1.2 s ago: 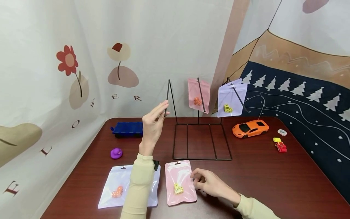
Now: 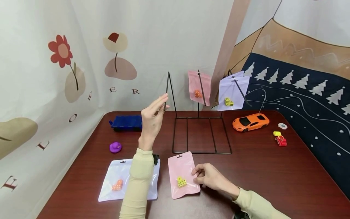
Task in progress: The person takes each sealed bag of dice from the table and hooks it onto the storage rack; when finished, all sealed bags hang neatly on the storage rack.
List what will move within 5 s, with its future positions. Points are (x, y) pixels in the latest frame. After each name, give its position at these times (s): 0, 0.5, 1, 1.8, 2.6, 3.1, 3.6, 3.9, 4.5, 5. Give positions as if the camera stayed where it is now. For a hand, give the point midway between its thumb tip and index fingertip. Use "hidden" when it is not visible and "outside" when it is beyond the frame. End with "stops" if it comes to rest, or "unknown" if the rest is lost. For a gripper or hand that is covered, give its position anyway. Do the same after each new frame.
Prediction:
pink bag with yellow dice: (183, 175) (185, 173) (187, 168) (193, 150) (201, 135) (205, 130) (205, 128) (203, 127) (202, 123) (202, 118)
right hand: (189, 180) (189, 178) (192, 172) (199, 157) (208, 144) (212, 139) (211, 137) (209, 136) (208, 132) (207, 125)

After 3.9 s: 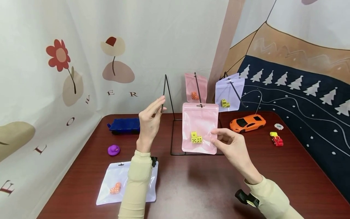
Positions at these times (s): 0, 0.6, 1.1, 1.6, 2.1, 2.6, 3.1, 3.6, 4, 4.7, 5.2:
pink bag with yellow dice: (200, 128) (199, 124) (199, 119) (198, 113) (197, 106) (195, 101) (195, 98) (195, 96) (197, 94) stops
right hand: (206, 137) (205, 133) (204, 126) (203, 121) (202, 113) (200, 107) (198, 104) (198, 102) (204, 101) (234, 101) (235, 104)

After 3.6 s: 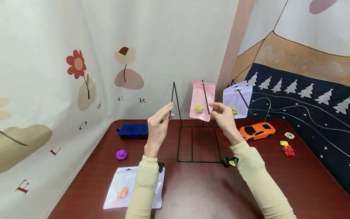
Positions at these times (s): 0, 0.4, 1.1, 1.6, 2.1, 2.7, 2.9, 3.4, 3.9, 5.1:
left hand: (168, 110) (168, 110) (168, 110) (167, 110) (167, 108) (152, 125) (141, 136) (112, 165) (106, 183) (106, 188)
right hand: (205, 108) (211, 107) (241, 107) (243, 110) (244, 112) stops

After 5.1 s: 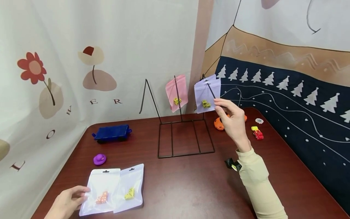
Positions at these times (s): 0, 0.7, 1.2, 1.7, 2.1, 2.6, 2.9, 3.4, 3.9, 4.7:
lavender bag with orange dice: (101, 192) (98, 169) (127, 147) (139, 132) (137, 129) (139, 127) (139, 124) (140, 119) (143, 113) (144, 107)
left hand: (82, 197) (77, 177) (108, 157) (122, 140) (121, 138) (123, 135) (124, 132) (125, 126) (128, 120) (129, 114)

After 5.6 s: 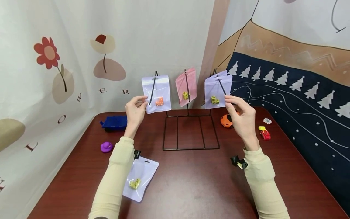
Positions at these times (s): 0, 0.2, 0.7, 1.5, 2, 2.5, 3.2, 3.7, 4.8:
left hand: (142, 99) (143, 97) (143, 96) (141, 106) (138, 130) (124, 153) (121, 172) (123, 179) (124, 174)

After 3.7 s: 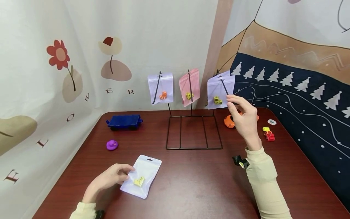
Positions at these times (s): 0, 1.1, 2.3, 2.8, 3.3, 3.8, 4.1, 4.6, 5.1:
lavender bag with yellow dice: (142, 176) (145, 169) (156, 143) (153, 131) (155, 122) (153, 122) (154, 122) (155, 119) (156, 116)
left hand: (127, 176) (128, 171) (138, 150) (137, 141) (139, 132) (137, 130) (138, 130) (140, 128) (142, 124)

